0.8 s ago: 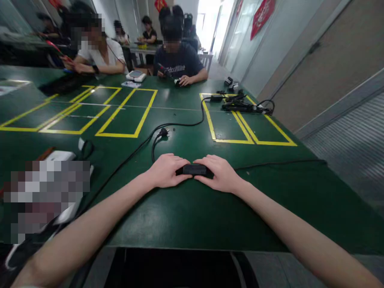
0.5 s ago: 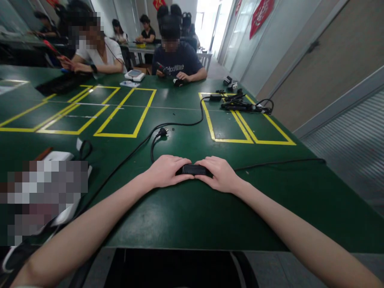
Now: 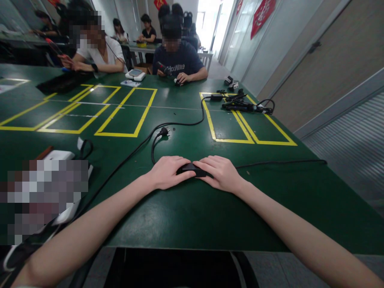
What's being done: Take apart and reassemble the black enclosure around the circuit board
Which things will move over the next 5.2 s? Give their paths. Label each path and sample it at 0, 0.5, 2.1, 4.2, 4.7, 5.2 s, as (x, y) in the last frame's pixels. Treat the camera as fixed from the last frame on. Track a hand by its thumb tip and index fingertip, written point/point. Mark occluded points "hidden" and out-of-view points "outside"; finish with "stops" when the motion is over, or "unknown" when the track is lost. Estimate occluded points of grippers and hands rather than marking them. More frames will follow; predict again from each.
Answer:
black enclosure cover: (194, 168) (192, 168) (267, 137) hidden hidden hidden
black enclosure base: (197, 174) (196, 175) (265, 142) hidden (270, 143) (248, 160)
green circuit board with power cord: hidden hidden hidden hidden (287, 139) (254, 156)
right hand: (196, 177)/(191, 167) (199, 175)/(190, 166) (261, 142)/(263, 136) unknown

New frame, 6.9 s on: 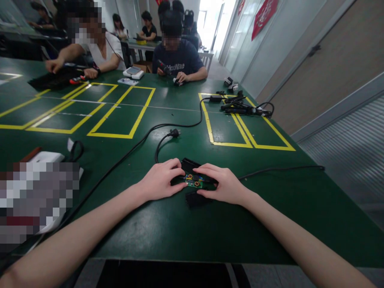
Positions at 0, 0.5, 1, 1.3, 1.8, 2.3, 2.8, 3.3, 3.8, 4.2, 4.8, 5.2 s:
black enclosure base: (196, 199) (196, 199) (196, 199) (196, 199) (196, 199) (193, 190) (190, 182) stops
green circuit board with power cord: (194, 181) (191, 176) (191, 174) (191, 173) (191, 172) (192, 185) (190, 178) stops
left hand: (184, 185)/(182, 179) (180, 178)/(183, 172) (178, 176)/(183, 170) (177, 176)/(184, 169) (177, 173)/(177, 171) (183, 201)/(175, 183) (177, 187)/(178, 177) (175, 178)/(175, 179) (175, 178)/(173, 183) (175, 177)/(173, 182) (174, 178)/(172, 182) (178, 174)/(176, 174)
right hand: (197, 192)/(190, 174) (195, 183)/(188, 170) (191, 180)/(185, 166) (192, 176)/(186, 166) (199, 172)/(203, 175) (200, 181)/(202, 183) (199, 179)/(198, 178) (199, 178)/(198, 178) (197, 185)/(198, 180) (197, 184)/(199, 180) (203, 179)/(198, 181) (205, 175)/(196, 175)

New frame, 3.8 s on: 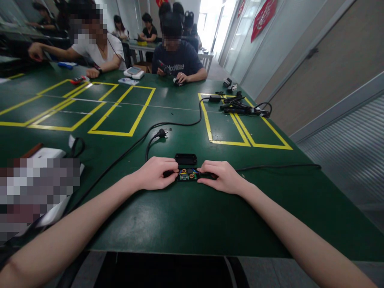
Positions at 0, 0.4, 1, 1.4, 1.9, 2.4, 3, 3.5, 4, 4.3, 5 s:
black enclosure cover: (186, 159) (186, 159) (186, 159) (186, 159) (184, 161) (187, 163) (189, 165) (189, 167) (189, 170) stops
left hand: (174, 175)/(172, 180) (174, 174)/(172, 179) (173, 175)/(171, 180) (177, 171)/(175, 171) (177, 167)/(176, 158) (177, 168)/(180, 163) (170, 169)/(180, 164) (165, 170)/(180, 166) (171, 176)/(181, 171) (179, 185)/(183, 171) (177, 181)/(186, 171)
right hand: (196, 182)/(196, 177) (196, 181)/(198, 178) (202, 176)/(196, 178) (204, 172)/(194, 173) (196, 170)/(187, 161) (198, 169)/(193, 161) (200, 168)/(195, 164) (200, 171)/(195, 169) (198, 180)/(193, 174) (197, 181)/(191, 175) (195, 183)/(190, 173)

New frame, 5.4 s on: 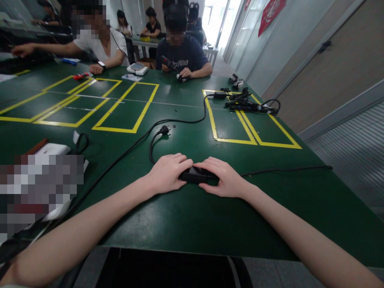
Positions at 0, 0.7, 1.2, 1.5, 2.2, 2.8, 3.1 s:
left hand: (183, 178)/(184, 174) (181, 181)/(180, 180) (191, 185)/(189, 176) (192, 189)/(187, 178) (193, 182)/(185, 178) stops
right hand: (197, 184)/(191, 171) (194, 185)/(193, 178) (195, 185)/(193, 175) (195, 188)/(193, 178) (201, 184)/(190, 176) (198, 184)/(195, 179) (197, 187)/(186, 175)

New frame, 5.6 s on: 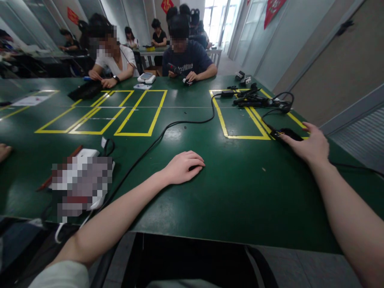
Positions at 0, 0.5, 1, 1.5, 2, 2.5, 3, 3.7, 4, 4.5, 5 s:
black enclosure cover: hidden hidden hidden hidden (211, 159) (209, 159) (203, 152) stops
black enclosure base: hidden hidden hidden hidden (215, 190) (215, 190) (212, 188) (207, 181) stops
green circuit board with power cord: hidden hidden hidden (212, 175) (213, 175) (213, 176) (209, 173) (202, 165) (203, 164) (203, 167) (202, 167)
left hand: (200, 169)/(203, 171) (200, 170)/(203, 171) (200, 169)/(203, 171) (209, 182)/(209, 168) (207, 187)/(209, 164) (204, 179)/(206, 166) (198, 170)/(199, 167) (192, 164)/(192, 164) (192, 163)/(190, 161) (194, 175)/(193, 160) (193, 178)/(193, 161)

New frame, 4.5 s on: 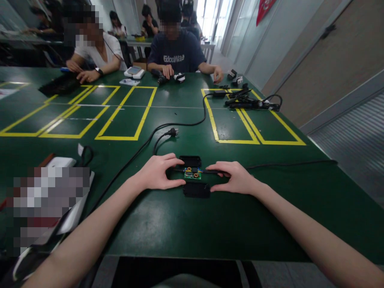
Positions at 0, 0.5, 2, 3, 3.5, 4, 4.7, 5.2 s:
black enclosure base: (197, 190) (194, 189) (194, 182) (194, 182) (193, 180) (194, 175) stops
left hand: (183, 183)/(182, 167) (182, 185)/(183, 167) (176, 170)/(179, 165) (175, 178)/(175, 179) (174, 177)/(174, 178) (176, 174)/(177, 174) (177, 173)/(176, 176) (185, 180)/(187, 167)
right hand: (207, 192)/(203, 174) (205, 189)/(198, 163) (207, 173)/(203, 164) (209, 176)/(208, 176) (208, 177)/(205, 176) (208, 173)/(202, 172) (205, 175)/(204, 177) (203, 171)/(194, 166)

